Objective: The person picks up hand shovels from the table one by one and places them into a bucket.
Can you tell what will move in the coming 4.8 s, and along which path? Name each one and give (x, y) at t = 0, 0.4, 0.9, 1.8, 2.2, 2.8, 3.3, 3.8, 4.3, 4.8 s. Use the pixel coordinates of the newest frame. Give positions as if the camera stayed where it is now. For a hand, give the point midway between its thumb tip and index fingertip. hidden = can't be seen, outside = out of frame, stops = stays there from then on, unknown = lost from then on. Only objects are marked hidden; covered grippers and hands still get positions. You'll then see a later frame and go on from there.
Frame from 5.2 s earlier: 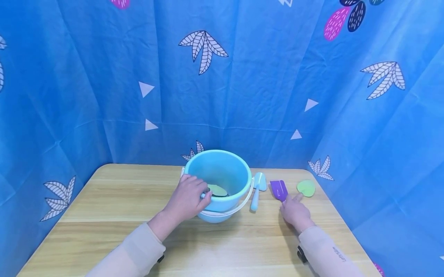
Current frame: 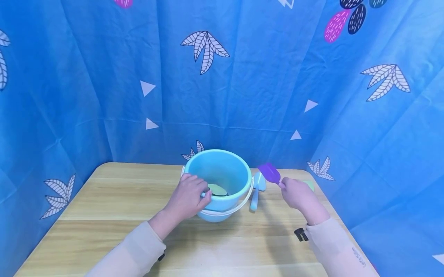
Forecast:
purple hand shovel: (273, 177) (272, 174) (267, 172) (249, 168) (242, 170) (238, 170) (228, 172) (224, 173) (220, 178) (220, 181)
right hand: (280, 188) (278, 185) (274, 184) (257, 179) (250, 180) (246, 180) (235, 180) (232, 180) (226, 181) (226, 184)

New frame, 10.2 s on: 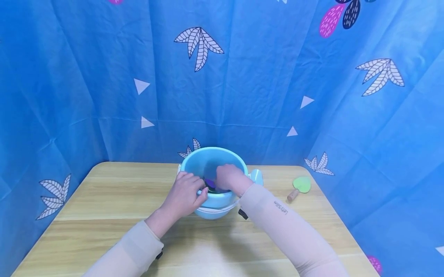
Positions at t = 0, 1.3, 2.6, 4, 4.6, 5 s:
right hand: (214, 183) (229, 163) (253, 164) (247, 183) (245, 186) (246, 188)

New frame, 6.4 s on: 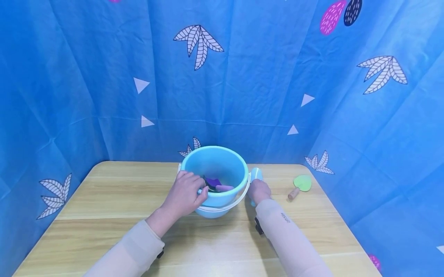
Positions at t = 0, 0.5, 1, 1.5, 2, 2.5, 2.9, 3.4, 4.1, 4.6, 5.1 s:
light blue hand shovel: (255, 182) (255, 180) (255, 181) (257, 182) (262, 180) (265, 175) (265, 171) (265, 168) (263, 163) (257, 161) (250, 163)
right hand: (248, 191) (253, 192) (255, 192) (258, 192) (262, 188) (266, 181) (268, 177) (267, 173) (265, 168) (262, 167) (254, 168)

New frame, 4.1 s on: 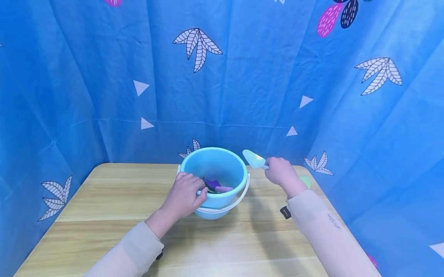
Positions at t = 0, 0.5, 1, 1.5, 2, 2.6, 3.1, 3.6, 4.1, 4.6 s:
light blue hand shovel: (262, 164) (256, 162) (249, 164) (241, 167) (234, 172) (229, 171) (225, 171) (221, 171) (215, 175) (211, 178)
right hand: (264, 169) (261, 168) (253, 169) (244, 172) (239, 176) (232, 174) (229, 174) (226, 176) (217, 181) (215, 182)

